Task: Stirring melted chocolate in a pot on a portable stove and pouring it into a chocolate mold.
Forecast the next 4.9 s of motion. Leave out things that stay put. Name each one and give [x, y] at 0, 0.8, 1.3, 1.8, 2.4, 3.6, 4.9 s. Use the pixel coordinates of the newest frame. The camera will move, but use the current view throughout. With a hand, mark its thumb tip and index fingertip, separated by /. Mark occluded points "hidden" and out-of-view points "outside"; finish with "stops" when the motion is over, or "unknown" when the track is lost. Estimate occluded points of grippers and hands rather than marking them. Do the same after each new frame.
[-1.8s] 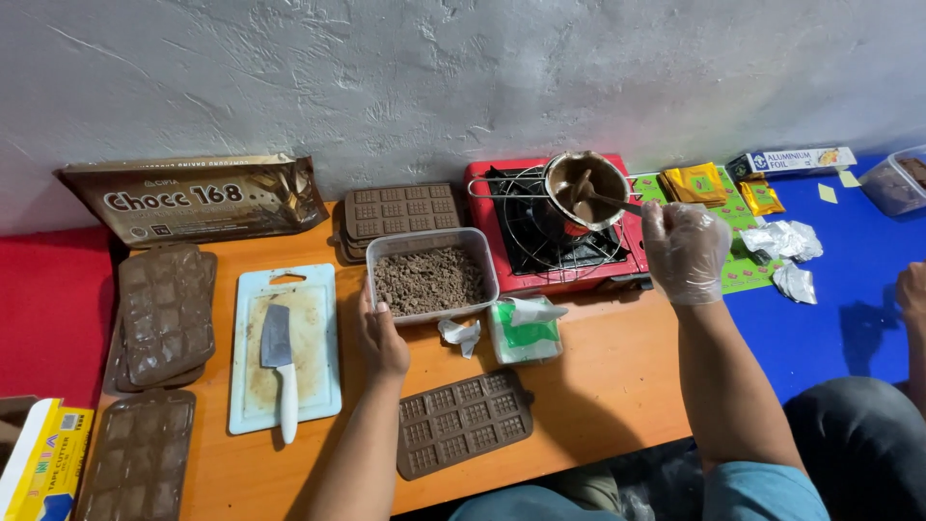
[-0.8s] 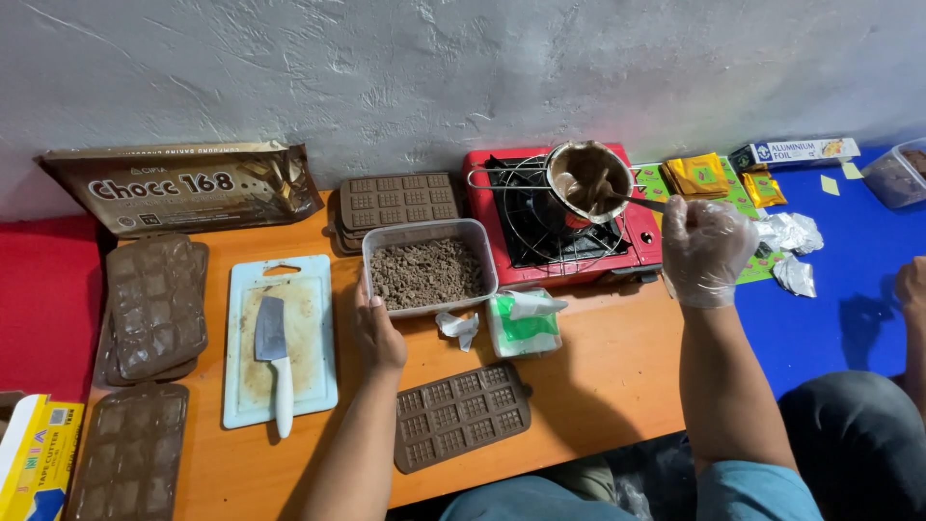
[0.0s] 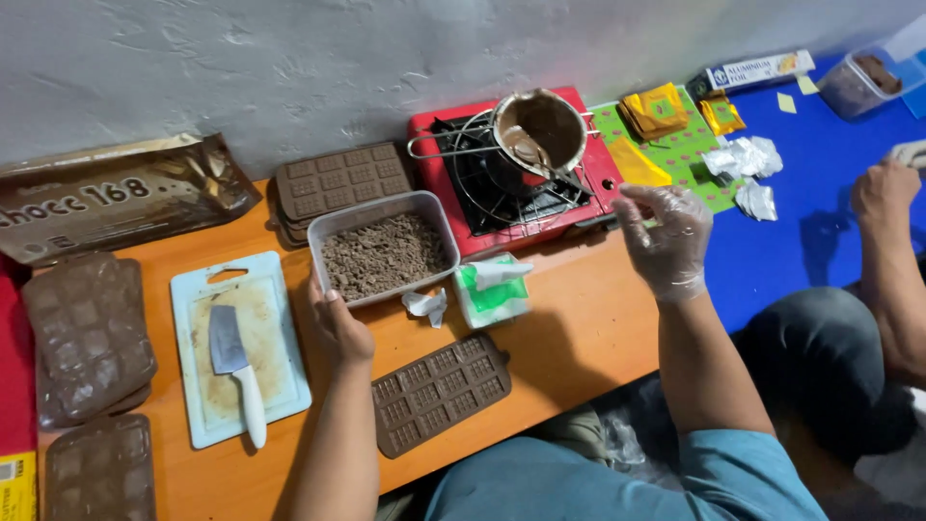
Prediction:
right hand: [619, 199]/[623, 191] [601, 241]/[616, 231] stops

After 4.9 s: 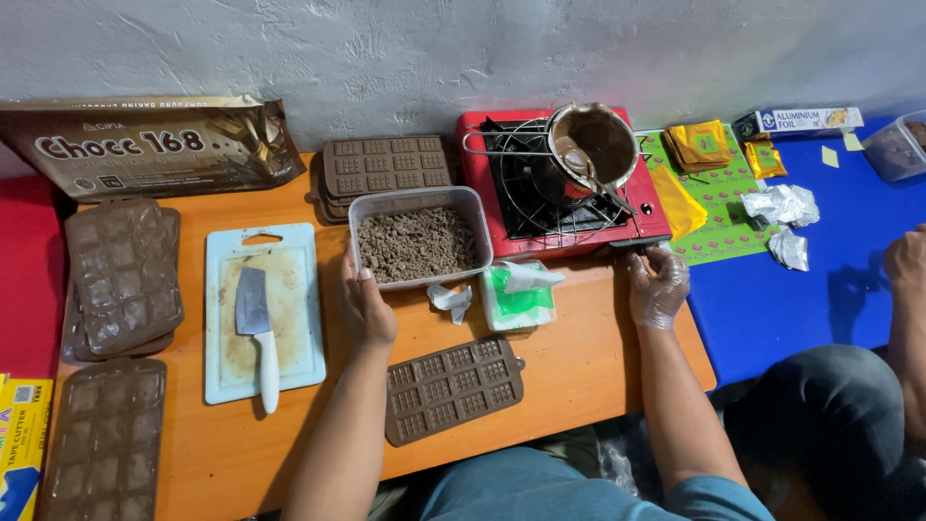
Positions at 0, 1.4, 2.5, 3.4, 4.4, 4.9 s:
metal spoon: [598, 184] [598, 184] [598, 184] [592, 171] [623, 148] [604, 154]
right hand: [631, 256]/[650, 254] [632, 255]/[650, 252] [613, 201]/[624, 190] [611, 186]/[621, 190] [665, 143]/[667, 163] [638, 149]/[640, 155]

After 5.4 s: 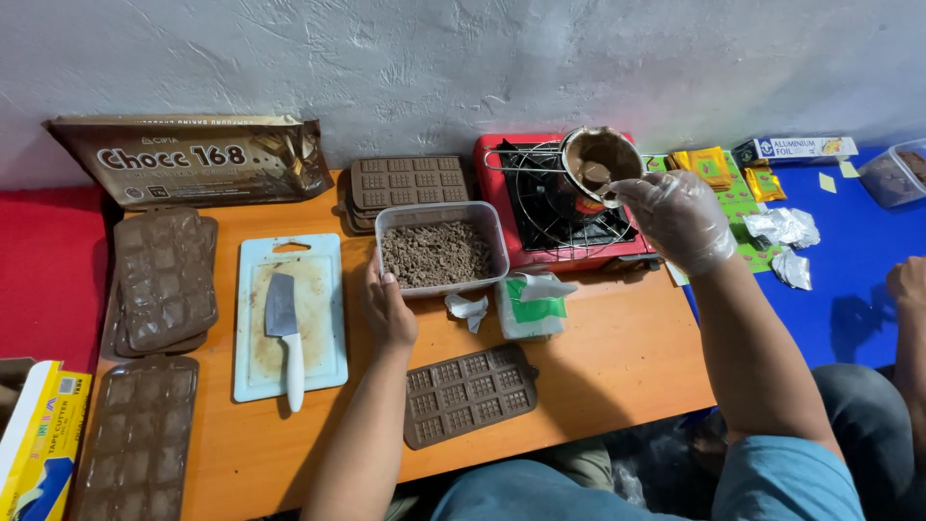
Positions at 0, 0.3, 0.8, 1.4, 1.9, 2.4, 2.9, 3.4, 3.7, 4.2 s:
metal spoon: [611, 184] [609, 186] [608, 177] [634, 161] [635, 161] [623, 171] [615, 172] [619, 172] [613, 167] [618, 148]
right hand: [621, 189]/[618, 192] [634, 191]/[631, 185] [634, 178]/[625, 169] [662, 174]/[654, 167] [663, 166]/[659, 160] [672, 166]/[662, 157] [652, 163]/[647, 165] [657, 158]/[653, 160] [639, 159]/[632, 152] [638, 134]/[632, 132]

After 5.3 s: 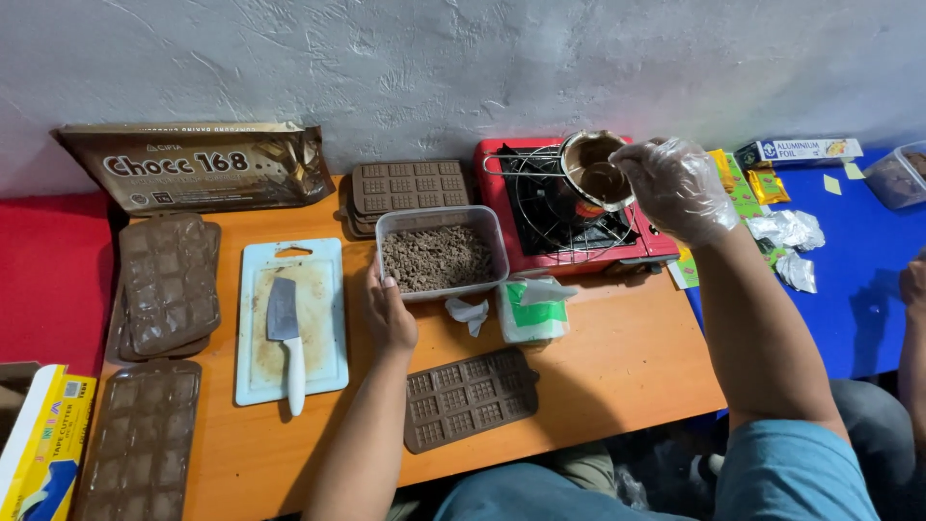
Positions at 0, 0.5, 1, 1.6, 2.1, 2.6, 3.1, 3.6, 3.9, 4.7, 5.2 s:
metal spoon: [611, 165] [617, 164] [617, 162] [610, 179] [614, 183] [610, 185] [615, 190] [608, 188] [621, 177] [624, 191] [632, 191]
right hand: [624, 164]/[618, 160] [638, 158]/[636, 157] [636, 157]/[634, 159] [642, 176]/[629, 176] [659, 182]/[644, 181] [658, 184]/[639, 187] [660, 188]/[637, 193] [641, 190]/[625, 195] [651, 178]/[635, 185] [652, 188]/[636, 201] [665, 186]/[646, 196]

